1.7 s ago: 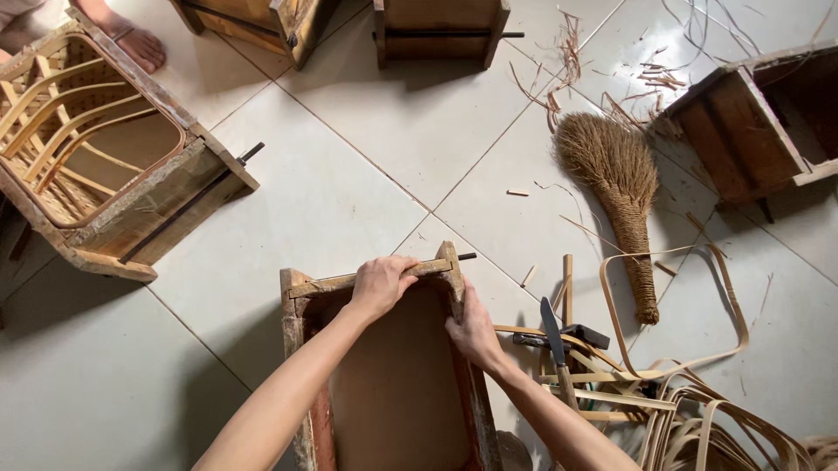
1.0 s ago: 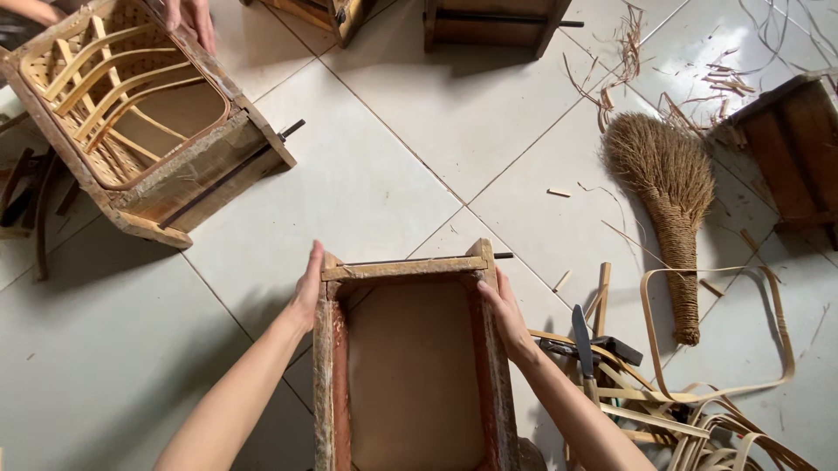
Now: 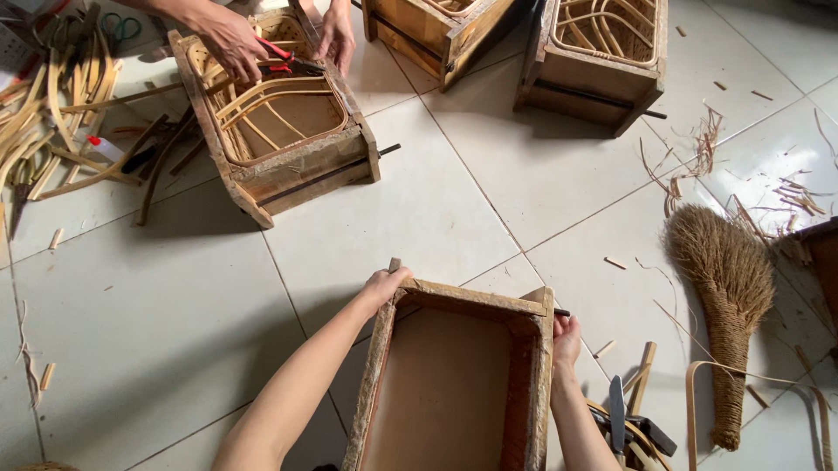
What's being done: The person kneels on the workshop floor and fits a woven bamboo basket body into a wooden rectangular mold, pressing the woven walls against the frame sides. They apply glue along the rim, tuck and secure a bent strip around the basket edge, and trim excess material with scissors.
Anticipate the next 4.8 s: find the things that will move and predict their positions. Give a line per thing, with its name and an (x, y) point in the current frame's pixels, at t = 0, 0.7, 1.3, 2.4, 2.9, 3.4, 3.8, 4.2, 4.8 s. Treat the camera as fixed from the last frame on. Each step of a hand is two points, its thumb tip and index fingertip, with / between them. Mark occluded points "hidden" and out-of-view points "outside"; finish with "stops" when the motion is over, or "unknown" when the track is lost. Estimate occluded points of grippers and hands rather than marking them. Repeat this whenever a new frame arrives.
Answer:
empty rectangular wooden mold: (448, 386) (453, 385) (454, 384) (454, 388) (458, 394) (460, 401) (459, 405) (449, 410) (447, 337)
left hand: (415, 268)/(406, 280) (419, 269)/(408, 279) (419, 267)/(410, 280) (420, 268)/(410, 279) (421, 273)/(409, 281) (423, 275)/(414, 283) (424, 275)/(413, 282) (372, 466)/(360, 404) (383, 362)/(369, 328)
right hand: (577, 305)/(552, 294) (577, 305)/(551, 297) (575, 301)/(550, 293) (567, 304)/(550, 299) (544, 303)/(544, 295) (540, 304)/(550, 284) (536, 304)/(544, 300) outside/(546, 470) (517, 422)/(537, 380)

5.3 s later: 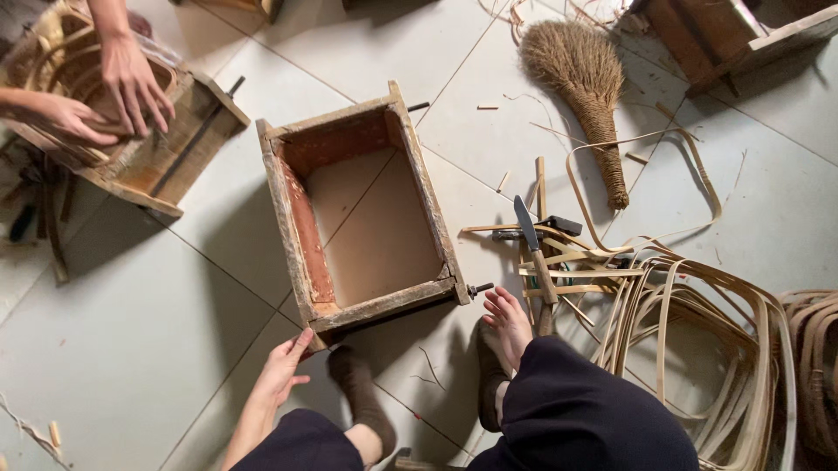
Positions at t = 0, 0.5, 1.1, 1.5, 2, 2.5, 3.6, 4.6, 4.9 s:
empty rectangular wooden mold: (360, 216) (355, 224) (344, 227) (347, 226) (352, 226) (351, 226) (372, 219) (346, 231) (350, 226)
left hand: (307, 330)/(312, 334) (302, 340)/(303, 336) (327, 357)/(308, 345) (326, 358)/(306, 360) (327, 353)/(308, 350) (329, 354)/(308, 360) (338, 340)/(319, 329) (327, 354)/(300, 332) (329, 351)/(310, 326)
right hand: (502, 297)/(497, 287) (499, 300)/(480, 293) (495, 308)/(479, 301) (499, 308)/(484, 297) (497, 301)/(477, 296) (504, 304)/(487, 296) (503, 289)/(484, 289) (498, 299)/(481, 292) (498, 310)/(473, 305)

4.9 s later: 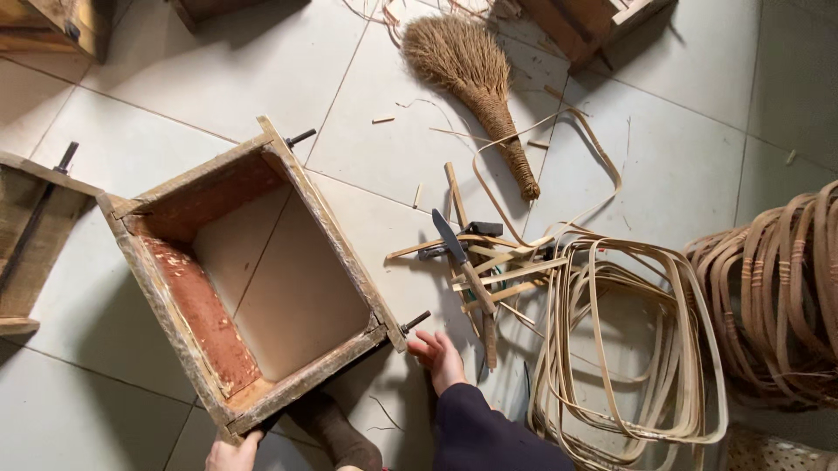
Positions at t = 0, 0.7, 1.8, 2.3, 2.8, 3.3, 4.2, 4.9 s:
empty rectangular wooden mold: (255, 277) (253, 279) (273, 267) (273, 263) (265, 268) (260, 272) (279, 257) (282, 242)
dark metal socket wrench: (436, 253) (436, 253) (436, 253) (427, 242) (443, 244) (416, 314) hidden hidden
left hand: (265, 421)/(237, 398) (263, 424)/(239, 412) (271, 415)/(270, 424) (273, 413)/(269, 428) (267, 413)/(268, 429) (266, 415)/(272, 420) (272, 406)/(280, 400) (280, 385)/(287, 391)
right hand: (435, 324)/(411, 324) (434, 321)/(410, 317) (407, 312)/(405, 308) (433, 246)/(429, 232) (431, 250)/(434, 238) (422, 310)/(402, 299) (399, 317)/(395, 311) (400, 304)/(392, 293)

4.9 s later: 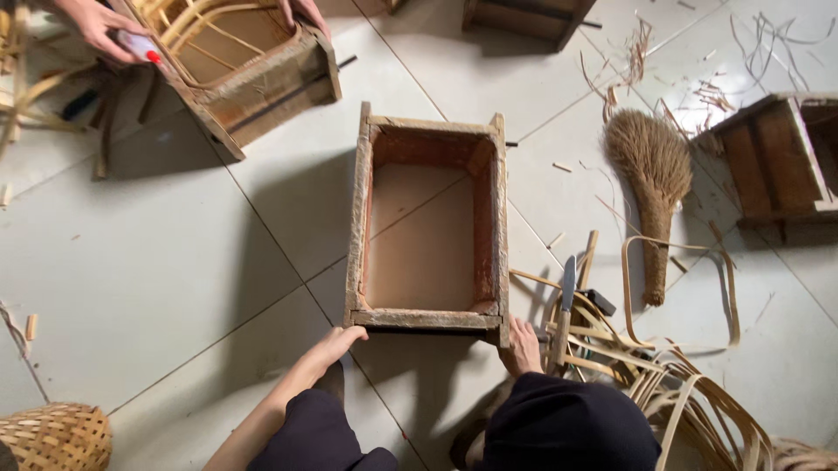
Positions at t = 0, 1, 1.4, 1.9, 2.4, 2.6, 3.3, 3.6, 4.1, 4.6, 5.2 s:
empty rectangular wooden mold: (429, 225) (423, 297) (420, 290) (420, 281) (422, 288) (427, 281) stops
dark metal socket wrench: hidden hidden (549, 215) (532, 204) (532, 200) (532, 199) (532, 204) (532, 206) hidden hidden (531, 208)
left hand: (366, 332)/(359, 339) (323, 330)/(319, 322) (376, 178)/(363, 183) (371, 187)/(367, 200) (376, 184)/(375, 197) (379, 183)/(381, 197) (382, 180)/(380, 192) (382, 182)/(379, 194) stops
right hand: (499, 334)/(497, 321) (517, 385)/(517, 378) (551, 221)/(538, 207) (514, 210)/(504, 194) (481, 215)/(481, 213) (491, 197)/(490, 179) (478, 218)/(475, 214) (484, 208)/(483, 205) (484, 212)/(480, 206) (488, 212)/(481, 205) (480, 211)/(479, 210)

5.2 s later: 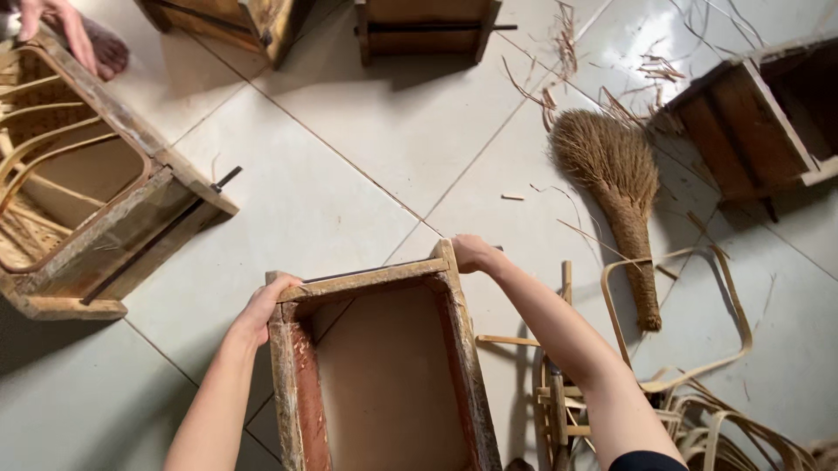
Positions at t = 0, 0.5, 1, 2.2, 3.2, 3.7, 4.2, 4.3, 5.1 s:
empty rectangular wooden mold: (382, 379) (381, 380) (378, 381) (325, 359) (360, 357) stops
dark metal socket wrench: (487, 250) (486, 252) (488, 255) (543, 407) hidden hidden hidden hidden hidden
brown rattan rim hoop: hidden hidden hidden hidden outside outside outside outside (633, 328)
left hand: (300, 273)/(308, 281) (298, 277)/(306, 283) (293, 280)/(305, 285) (209, 331)/(177, 357) (460, 422)/(447, 412) (491, 444)/(478, 430) (482, 465)/(474, 442) (479, 469)/(472, 444) (373, 459)/(372, 411)
right hand: (432, 261)/(431, 259) (439, 260)/(439, 252) (431, 269)/(435, 262) (531, 412)/(534, 383) outside outside outside outside (671, 442)/(661, 432)

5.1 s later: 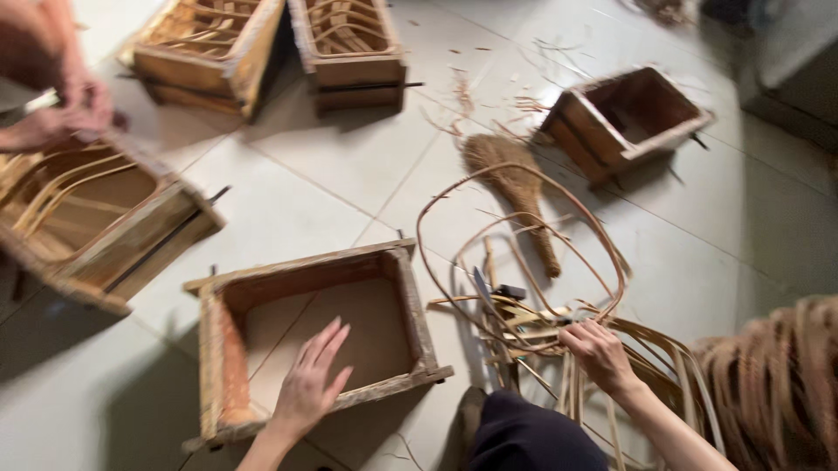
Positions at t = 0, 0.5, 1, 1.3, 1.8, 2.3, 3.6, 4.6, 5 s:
brown rattan rim hoop: (520, 256) (324, 292) (317, 304) (319, 304) (328, 328) (327, 335) stops
brown rattan rim hoop: (534, 285) (522, 271) stops
left hand: (348, 370)/(343, 328) (259, 387)/(269, 376) (264, 418)/(250, 386) (263, 433)/(253, 394) (304, 464)/(284, 435) (303, 464)/(281, 436) (314, 445)/(284, 429) (316, 455)/(291, 435) (285, 402)/(268, 394)
right hand: (570, 342)/(562, 337) (438, 294)/(429, 283) (405, 314)/(421, 272) (412, 319)/(421, 272) (424, 334)/(426, 291) (433, 345)/(425, 306) (449, 365)/(446, 357) (374, 262)/(355, 251) (335, 271)/(318, 261)

